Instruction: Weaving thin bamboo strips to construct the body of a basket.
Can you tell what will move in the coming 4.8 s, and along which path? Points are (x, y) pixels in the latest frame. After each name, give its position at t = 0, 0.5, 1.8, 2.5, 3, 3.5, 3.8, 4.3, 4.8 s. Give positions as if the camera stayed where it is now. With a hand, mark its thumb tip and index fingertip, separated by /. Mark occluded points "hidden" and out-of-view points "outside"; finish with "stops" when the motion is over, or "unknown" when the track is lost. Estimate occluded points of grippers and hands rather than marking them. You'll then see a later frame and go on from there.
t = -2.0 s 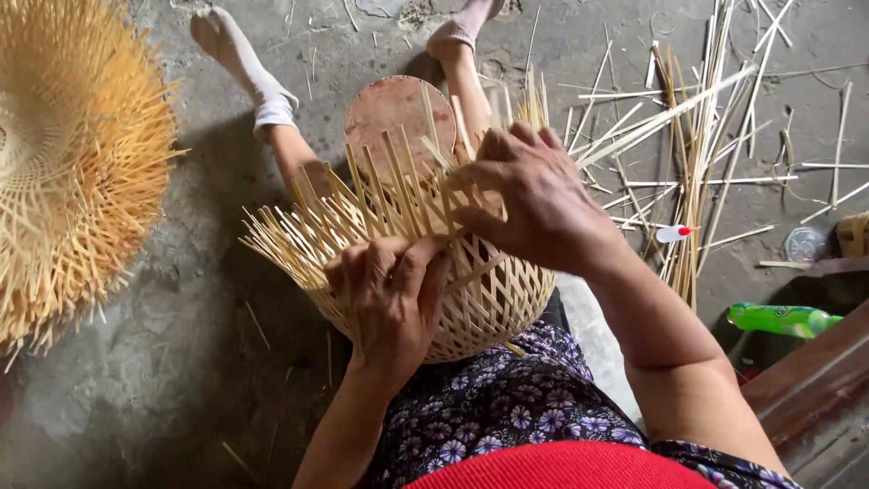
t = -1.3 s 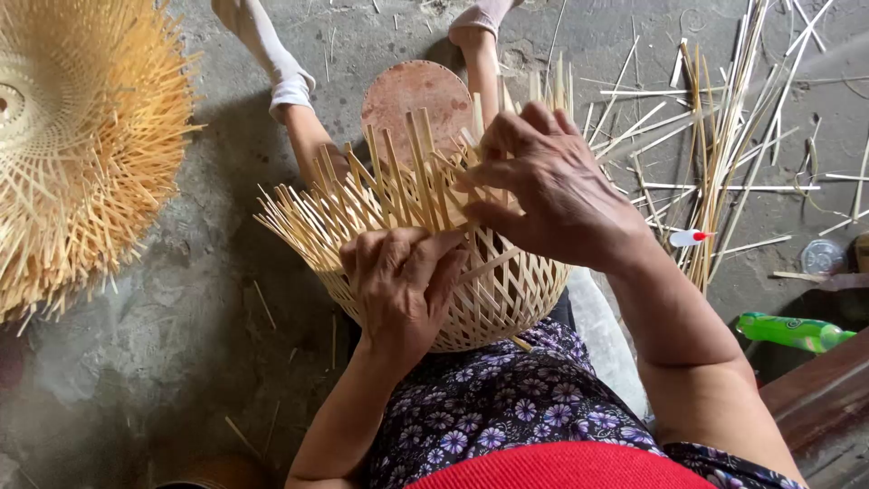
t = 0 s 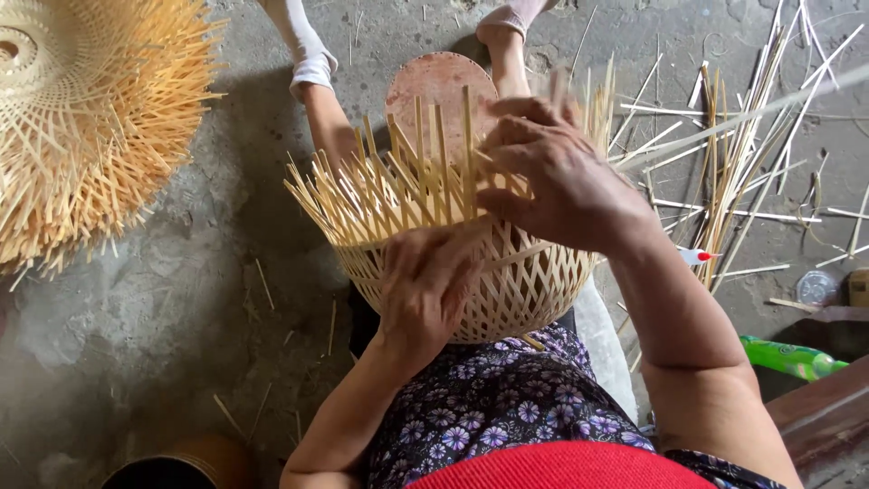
partly woven bamboo basket: (455, 231) (448, 231) (447, 234) (440, 235) (435, 235) (433, 236) (436, 235) (439, 235) (453, 226)
long thin bamboo strip: (672, 147) (648, 150) (629, 150) (631, 160) (626, 163) (624, 167) (631, 162) (637, 161) (656, 147)
left hand: (485, 265)/(479, 228) (463, 234)/(448, 224) (461, 236)/(448, 232) (458, 250)/(434, 233) (457, 253)/(440, 241) (460, 255)/(443, 236) (463, 261)/(427, 233) (457, 261)/(427, 243) (360, 257)/(338, 243)
right hand: (482, 195)/(496, 177) (474, 224)/(478, 203) (471, 225)/(474, 209) (460, 230)/(457, 195) (449, 222)/(453, 201) (443, 212)/(446, 193) (439, 210)/(444, 182) (445, 213)/(450, 190) (618, 183)/(665, 120)

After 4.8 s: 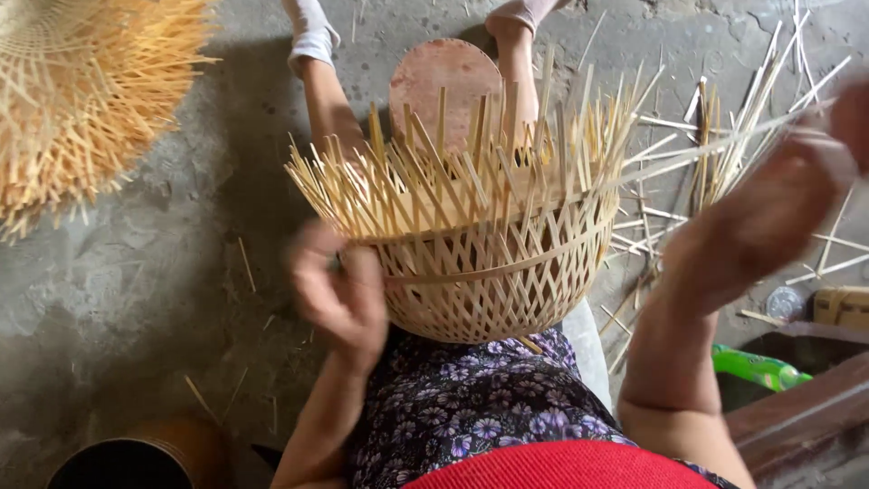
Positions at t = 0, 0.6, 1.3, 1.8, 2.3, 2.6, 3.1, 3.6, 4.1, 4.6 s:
partly woven bamboo basket: (468, 224) (446, 212) (446, 216) (468, 221) (466, 226) (463, 227) (462, 230) (457, 229) (458, 224) (469, 215)
long thin bamboo strip: (679, 160) (647, 148) (620, 164) (675, 154) (673, 177) (668, 179) (667, 191) (656, 190) (674, 170) (685, 161)
left hand: (370, 250)/(349, 233) (313, 276)/(338, 247) (290, 234)/(299, 229) (432, 246)/(414, 232) (444, 247)/(417, 221) (444, 249)/(418, 223) (446, 250)/(417, 228) (443, 250)/(420, 232) (451, 250)/(426, 229) (448, 243)/(424, 223)
right hand: (638, 193)/(689, 134) (602, 185)/(567, 177) (620, 184)/(618, 156) (527, 211)/(530, 175) (506, 225)/(516, 192) (500, 222)/(519, 189) (481, 229)/(491, 203) (558, 248)/(559, 226) (584, 187)/(592, 161) (570, 203)/(578, 184)

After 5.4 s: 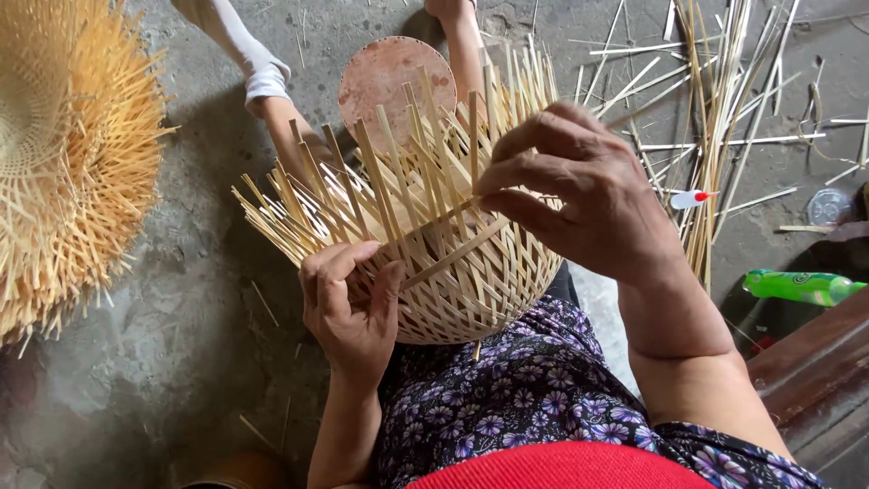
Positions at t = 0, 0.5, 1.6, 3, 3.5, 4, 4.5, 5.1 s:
long thin bamboo strip: (625, 120) (624, 122) (602, 114) (631, 133) (632, 119) (619, 120) stops
left hand: (402, 260)/(370, 248) (413, 255)/(384, 243) (423, 248)/(408, 236) (444, 235)/(403, 181) (454, 225)/(417, 192) (441, 223)/(420, 216) (435, 229)/(418, 233) (432, 230)/(420, 227)
right hand: (477, 198)/(484, 183) (495, 176)/(513, 162) (455, 196)/(455, 182) (455, 214)/(460, 200) (454, 213)/(447, 191) (453, 217)/(458, 206) (430, 216)/(432, 200) (442, 212)/(453, 199)

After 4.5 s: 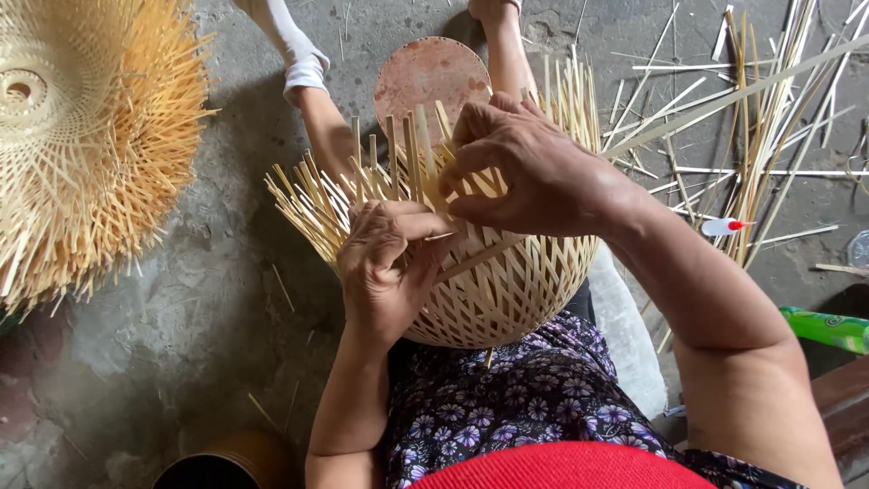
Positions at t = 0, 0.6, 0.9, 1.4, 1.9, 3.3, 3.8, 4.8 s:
partly woven bamboo basket: (448, 228) (449, 230) (437, 234) (438, 235) (446, 231) (433, 237) stops
long thin bamboo strip: (659, 132) (653, 133) (640, 147) (636, 163) (647, 141) (606, 156) (595, 155) (588, 165)
left hand: (457, 227)/(441, 230) (454, 228)/(443, 225) (445, 213)/(421, 179) (448, 225)/(427, 197) (452, 233)/(410, 216) (423, 226)/(406, 216) (416, 240)/(404, 244) (412, 252)/(395, 253)
right hand: (452, 215)/(455, 199) (465, 211)/(476, 199) (455, 215)/(474, 198) (444, 220)/(456, 211) (455, 227)/(444, 191) (431, 229)/(438, 216) (427, 239)/(433, 221) (419, 229)/(422, 205)

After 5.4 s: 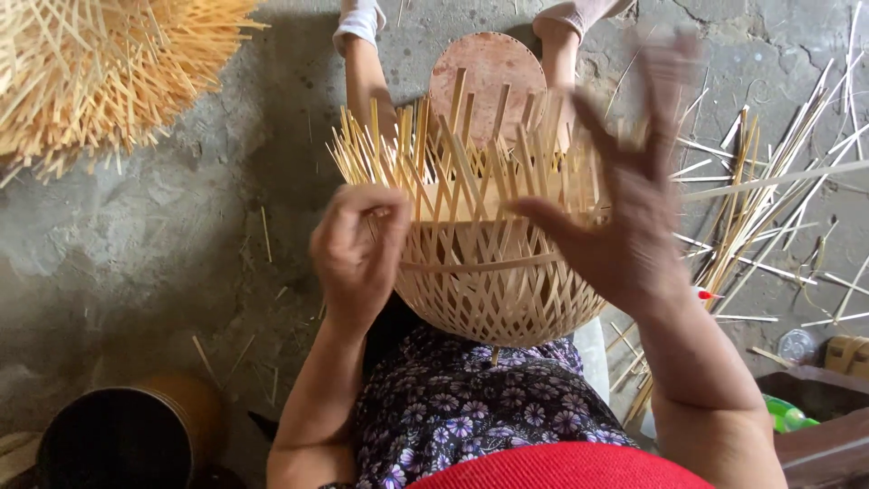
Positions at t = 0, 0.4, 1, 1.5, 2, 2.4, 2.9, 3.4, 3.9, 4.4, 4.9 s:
partly woven bamboo basket: (496, 224) (494, 219) (472, 211) (488, 208) (515, 203) (513, 211) stops
long thin bamboo strip: (693, 196) (670, 195) (703, 177) (645, 196) (692, 209) (724, 236) (723, 236) (716, 249) (716, 246) (726, 187) (719, 184)
left hand: (420, 206)/(414, 195) (428, 248)/(420, 232) (372, 221)/(359, 191) (360, 203)/(359, 190) (384, 201)/(377, 189) (508, 224)/(515, 204) (508, 225)/(509, 213) (508, 227)/(509, 215) (519, 212)/(499, 219) (507, 217)/(501, 210) (503, 212)/(505, 206)
right hand: (516, 205)/(558, 126) (821, 216)/(839, 202) (617, 203)/(593, 191) (688, 181)/(640, 162) (692, 191)/(700, 196) (572, 204)/(586, 167) (544, 199)/(575, 178) (526, 211)/(557, 187) (650, 249)/(644, 239) (632, 192)/(652, 172) (576, 203)/(591, 185)

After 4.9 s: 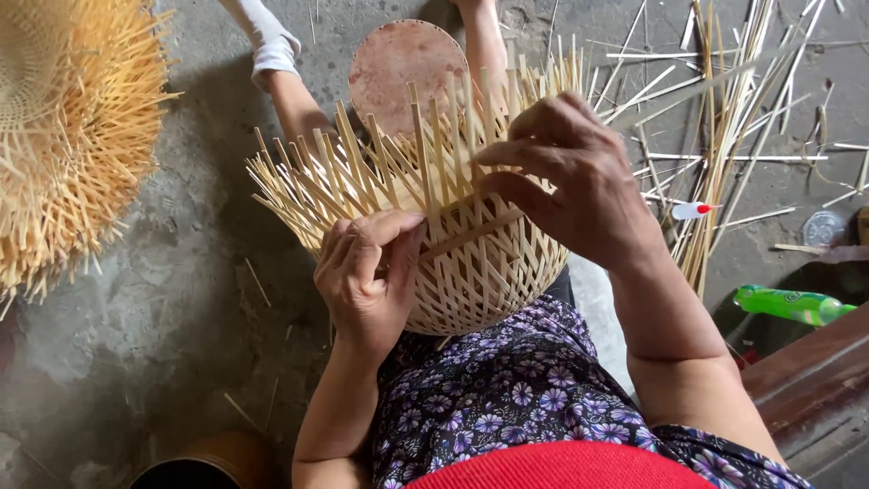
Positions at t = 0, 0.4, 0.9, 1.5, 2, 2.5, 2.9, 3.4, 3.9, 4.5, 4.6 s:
partly woven bamboo basket: (432, 213) (434, 207) (436, 203) (430, 202) (429, 201) (433, 190) (438, 191) (448, 191) (442, 192) (449, 189) (450, 191)
long thin bamboo strip: (631, 122) (656, 121) (658, 119) (637, 120) (636, 124) (645, 111) (638, 104) (552, 107) (542, 181) (424, 63) hidden
left hand: (418, 222)/(412, 218) (423, 219)/(416, 215) (422, 219)/(413, 217) (421, 215)/(414, 214) (422, 218)/(414, 216) (419, 211)/(411, 205) (436, 202)/(418, 178) (445, 210)/(444, 183) (463, 202)/(435, 200) (452, 189)/(438, 190) (449, 191)/(436, 192)
right hand: (484, 191)/(494, 169) (497, 188)/(506, 168) (500, 164)/(513, 156) (473, 182)/(475, 158) (472, 179)/(479, 163) (490, 181)/(503, 163) (502, 183)/(504, 157) (524, 177)/(535, 145) (481, 227)/(477, 200) (484, 217)/(487, 196) (483, 212)/(482, 195)

